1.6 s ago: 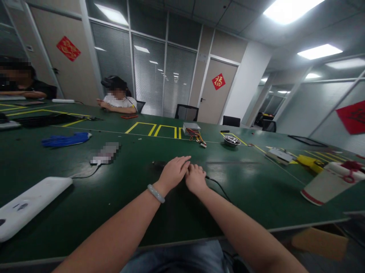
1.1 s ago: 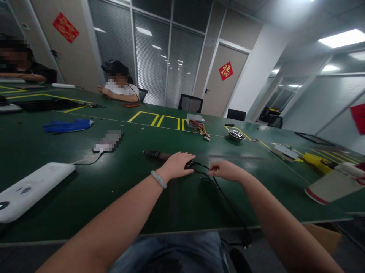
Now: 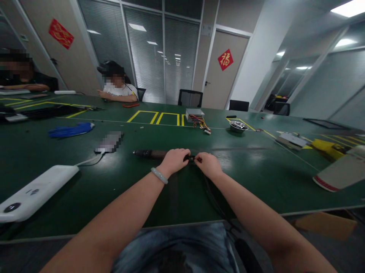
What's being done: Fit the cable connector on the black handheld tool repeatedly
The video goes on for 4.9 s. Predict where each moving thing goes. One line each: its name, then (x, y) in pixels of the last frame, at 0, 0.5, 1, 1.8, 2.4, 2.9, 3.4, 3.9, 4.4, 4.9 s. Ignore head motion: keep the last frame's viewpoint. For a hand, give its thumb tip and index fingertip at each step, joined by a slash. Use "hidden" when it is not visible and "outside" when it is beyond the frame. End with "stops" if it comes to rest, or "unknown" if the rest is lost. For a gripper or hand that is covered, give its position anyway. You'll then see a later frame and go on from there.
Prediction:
black electric screwdriver with attached cable: (162, 155) (163, 154) (163, 155) (163, 154) (169, 153) (262, 159) (262, 156) (266, 160) stops
left hand: (189, 160)/(189, 157) (189, 159)/(190, 158) (189, 160)/(189, 159) (189, 159)/(189, 157) (188, 159)/(192, 148) (193, 164)/(191, 152) (193, 164)/(191, 154) (188, 168)/(192, 156) (189, 168)/(192, 155) (189, 158)/(190, 149)
right hand: (196, 160)/(196, 160) (196, 161)/(196, 160) (194, 160)/(194, 160) (194, 158)/(193, 158) (199, 155)/(199, 154) (287, 174)/(286, 176) (259, 157)/(265, 151) (178, 166)/(172, 156) (178, 166)/(174, 154) (209, 149)/(215, 138)

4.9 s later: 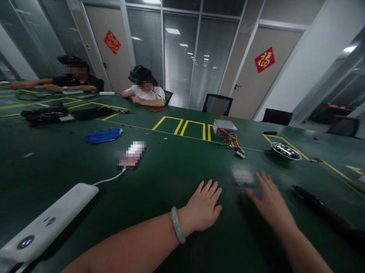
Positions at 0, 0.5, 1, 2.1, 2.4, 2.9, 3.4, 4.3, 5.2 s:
black electric screwdriver with attached cable: (334, 218) hidden hidden (204, 186) (203, 186) (195, 185) (198, 185) (186, 182) (182, 182)
left hand: (223, 208)/(224, 190) (223, 206)/(224, 188) (225, 204)/(224, 182) (230, 206)/(233, 196) (228, 202)/(231, 196) (218, 197)/(221, 190) (222, 197)/(223, 193) (221, 196)/(227, 190) (229, 195)/(228, 192)

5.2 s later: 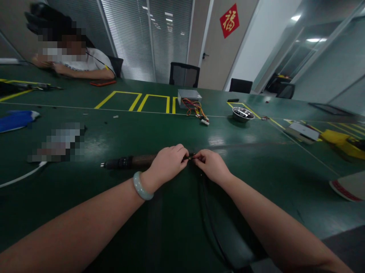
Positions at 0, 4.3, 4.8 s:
black electric screwdriver with attached cable: (146, 162) hidden (262, 153)
left hand: (187, 160)/(187, 157) (181, 166)/(187, 151) (185, 168)/(187, 143)

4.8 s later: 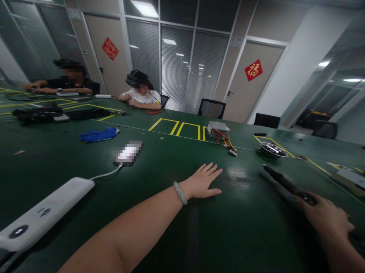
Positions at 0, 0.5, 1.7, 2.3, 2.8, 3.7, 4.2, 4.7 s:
black electric screwdriver with attached cable: (302, 196) (189, 171) (188, 172) (187, 172) (190, 172) (193, 173) stops
left hand: (222, 193)/(223, 170) (217, 173)/(222, 164) (217, 183)/(219, 172) (219, 186)/(219, 172) (219, 183)/(222, 179) (223, 188)/(223, 185) stops
right hand: (297, 193)/(301, 191) (204, 179)/(202, 169) (235, 181)/(231, 179) (240, 186)/(235, 181) (234, 198)/(234, 200) (234, 189)/(234, 190) (231, 190)/(230, 190) (229, 190)/(227, 189)

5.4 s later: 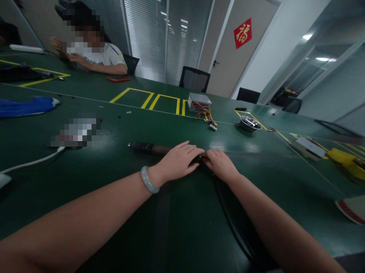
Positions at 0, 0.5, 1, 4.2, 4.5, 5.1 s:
black electric screwdriver with attached cable: (164, 151) (263, 160) (284, 173) (175, 153) (172, 155) (165, 154)
left hand: (198, 165)/(205, 153) (196, 167)/(200, 151) (194, 163)/(192, 149) (201, 158)/(208, 143) (201, 167)/(206, 153) (194, 164)/(198, 154)
right hand: (205, 160)/(205, 159) (294, 184)/(295, 186) (273, 174)/(282, 163) (194, 158)/(194, 143) (225, 183)/(228, 165) (208, 176)/(217, 179)

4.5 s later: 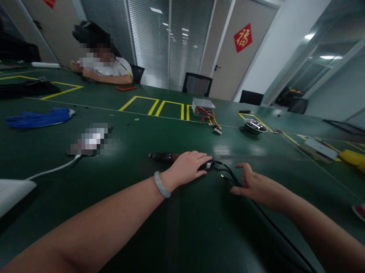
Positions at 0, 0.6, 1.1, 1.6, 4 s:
black electric screwdriver with attached cable: (179, 159) (173, 159) (176, 159) (175, 159) (307, 184)
left hand: (209, 172)/(213, 157) (201, 169)/(205, 158) (211, 169)/(210, 165) (211, 169)/(210, 166) (205, 170)/(204, 155)
right hand: (233, 187)/(236, 169) (216, 180)/(225, 184) (216, 169)/(216, 174) (220, 171)/(218, 170) (239, 171)/(242, 155)

